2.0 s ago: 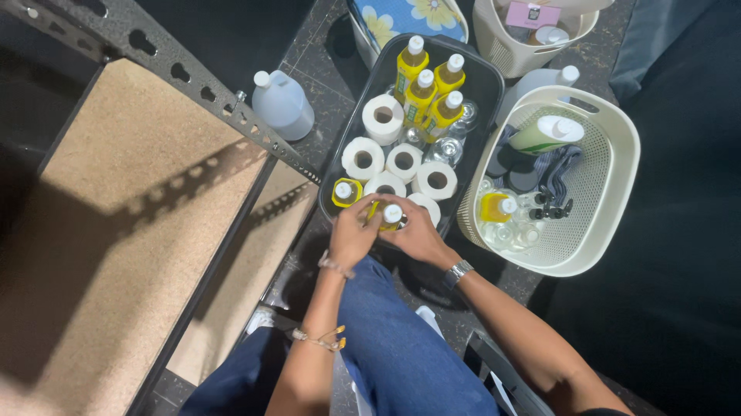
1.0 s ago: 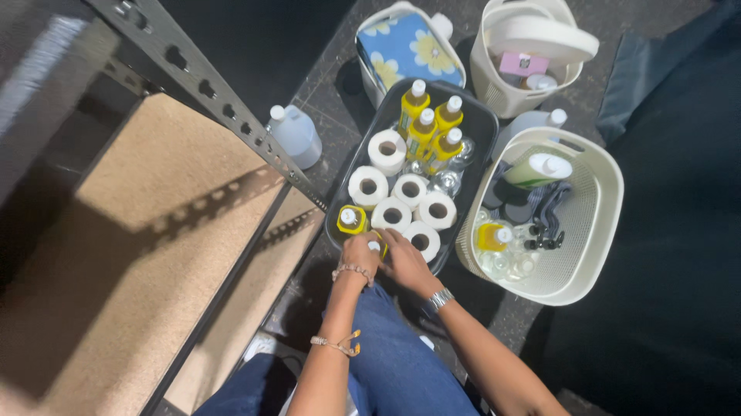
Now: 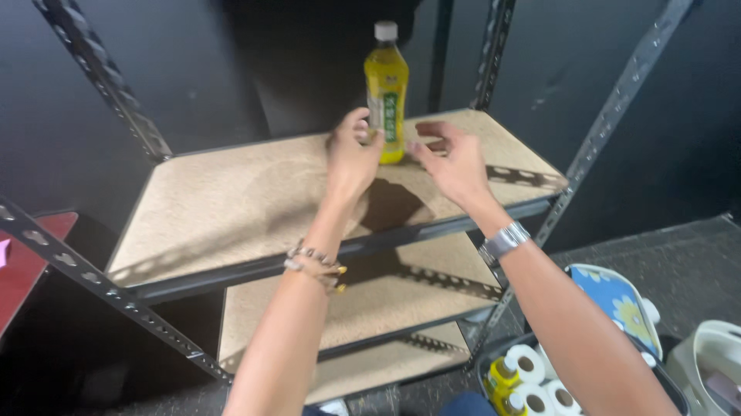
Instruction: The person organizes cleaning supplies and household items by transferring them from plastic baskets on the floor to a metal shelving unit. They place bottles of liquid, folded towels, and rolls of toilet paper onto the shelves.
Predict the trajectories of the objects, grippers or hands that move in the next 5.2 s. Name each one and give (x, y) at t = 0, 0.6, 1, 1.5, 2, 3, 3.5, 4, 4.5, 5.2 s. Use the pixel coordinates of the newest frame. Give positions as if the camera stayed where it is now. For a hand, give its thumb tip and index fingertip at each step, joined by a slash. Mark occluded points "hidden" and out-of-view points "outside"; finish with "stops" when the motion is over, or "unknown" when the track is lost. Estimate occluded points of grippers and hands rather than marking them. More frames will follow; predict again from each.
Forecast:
yellow bottle with white cap: (386, 98) (413, 121) (730, 349) outside outside outside stops
left hand: (385, 136)/(370, 113) (394, 165)/(400, 156) (566, 343)/(629, 299) outside outside/(531, 409) (529, 390)/(532, 377) outside/(26, 378) unknown
right hand: (415, 149)/(422, 129) (398, 143)/(418, 110) (637, 342)/(720, 318) outside outside outside (517, 231)/(501, 232) unknown

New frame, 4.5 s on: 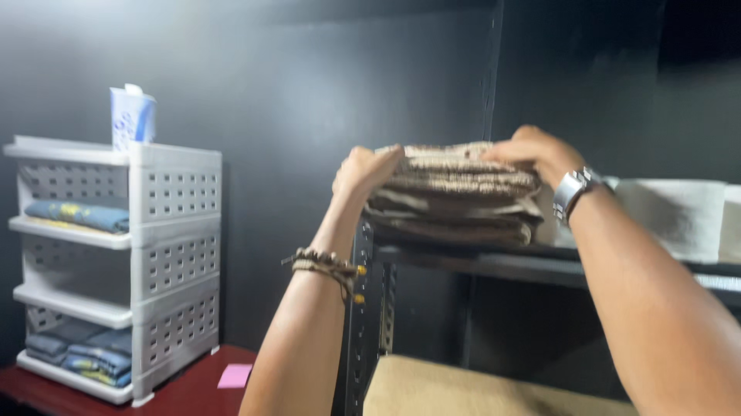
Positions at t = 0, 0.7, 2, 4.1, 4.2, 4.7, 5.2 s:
folded beige embroidered towel: (452, 171) (458, 166) (466, 182) hidden hidden outside outside
left hand: (403, 157)/(383, 174) (405, 156)/(382, 156) (404, 135)/(401, 151) outside outside outside unknown
right hand: (475, 166)/(511, 165) (501, 137)/(518, 144) (494, 129)/(492, 130) unknown

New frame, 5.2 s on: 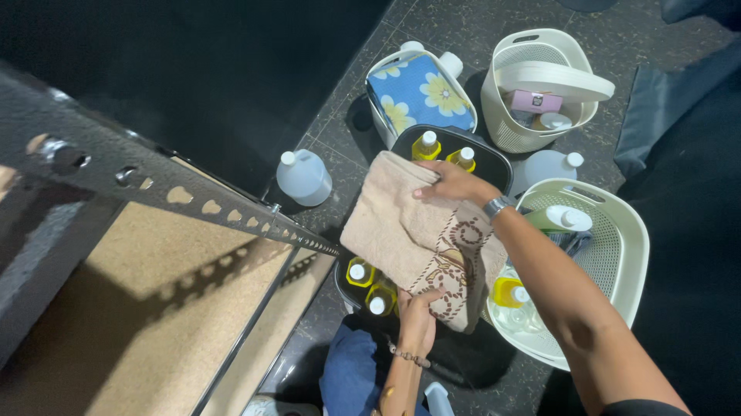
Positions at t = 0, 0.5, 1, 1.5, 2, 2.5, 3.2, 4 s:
left hand: (444, 299)/(416, 271) (448, 293)/(404, 275) (425, 313)/(423, 286) unknown
right hand: (411, 200)/(406, 169) (428, 221)/(408, 191) (428, 238)/(421, 233) unknown

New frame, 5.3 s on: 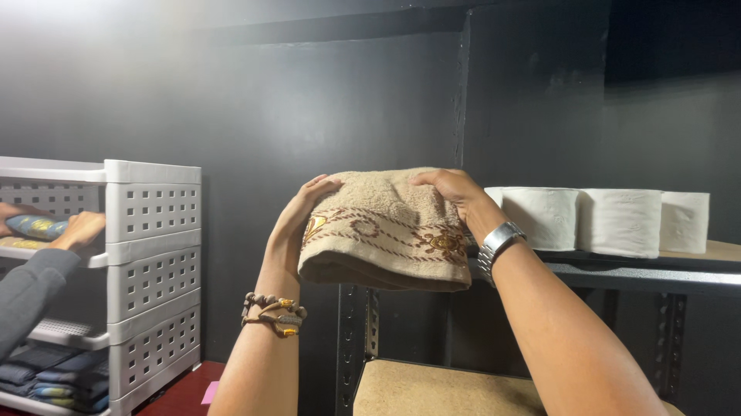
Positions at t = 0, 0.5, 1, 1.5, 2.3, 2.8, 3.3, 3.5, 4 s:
folded beige embroidered towel: (386, 228) (444, 183) outside outside outside outside hidden hidden hidden
left hand: (341, 182)/(330, 180) (336, 101)/(356, 92) outside outside outside outside (391, 281)/(387, 263) (365, 218)/(345, 215) (399, 235)/(377, 235)
right hand: (413, 184)/(431, 181) (518, 110)/(536, 82) unknown

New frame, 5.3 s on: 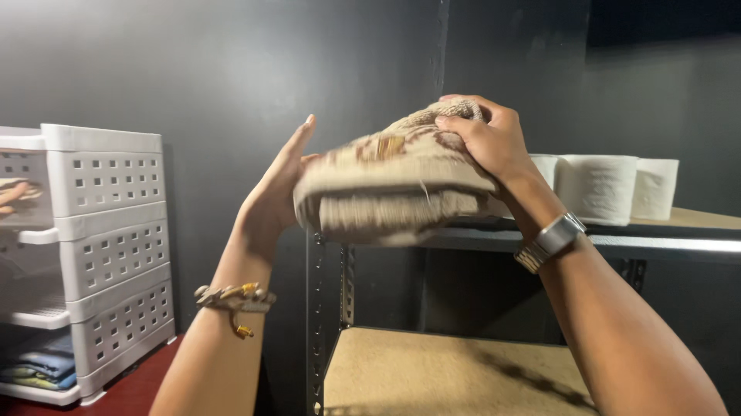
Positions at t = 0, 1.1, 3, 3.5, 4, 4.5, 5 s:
folded beige embroidered towel: (396, 183) outside hidden hidden hidden hidden outside
white toilet paper roll: (542, 176) (542, 176) (542, 176) (541, 186) (546, 185) (569, 181) outside
left hand: (322, 125)/(343, 147) outside (514, 368)/(520, 358) (539, 183)/(494, 168) (542, 189)/(506, 176) (557, 191)/(516, 165) outside
right hand: (437, 130)/(442, 108) outside (694, 387)/(687, 372) (558, 197)/(585, 169) (549, 199)/(580, 167) (554, 209)/(598, 152) outside

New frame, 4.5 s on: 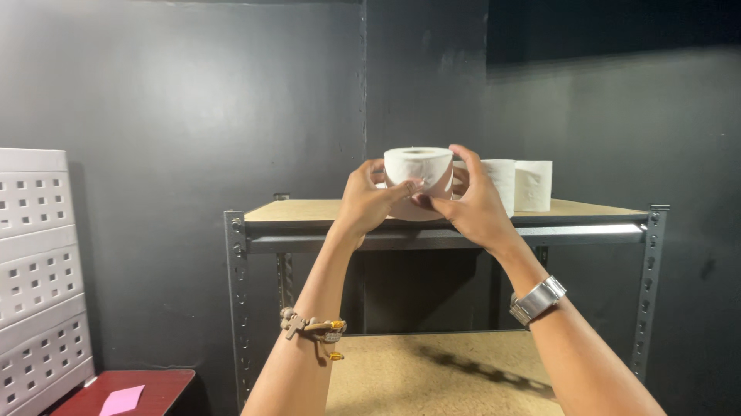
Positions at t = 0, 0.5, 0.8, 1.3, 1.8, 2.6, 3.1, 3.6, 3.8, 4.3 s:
white toilet paper roll: (418, 181) (727, 335) outside outside outside outside hidden hidden hidden hidden
white toilet paper roll: (497, 185) (497, 185) (497, 185) (497, 185) (497, 185) (497, 185) (497, 185) (473, 192) (474, 193) (484, 185)
left hand: (416, 191)/(390, 169) (708, 332)/(678, 298) outside outside outside outside (455, 199)/(435, 179) (470, 203)/(442, 189) (463, 201)/(439, 190) (491, 200)/(450, 176)
right hand: (414, 207)/(452, 154) (711, 376)/outside outside outside outside outside (493, 208)/(519, 180) (464, 200)/(495, 177) (470, 204)/(499, 177) (466, 201)/(501, 165)

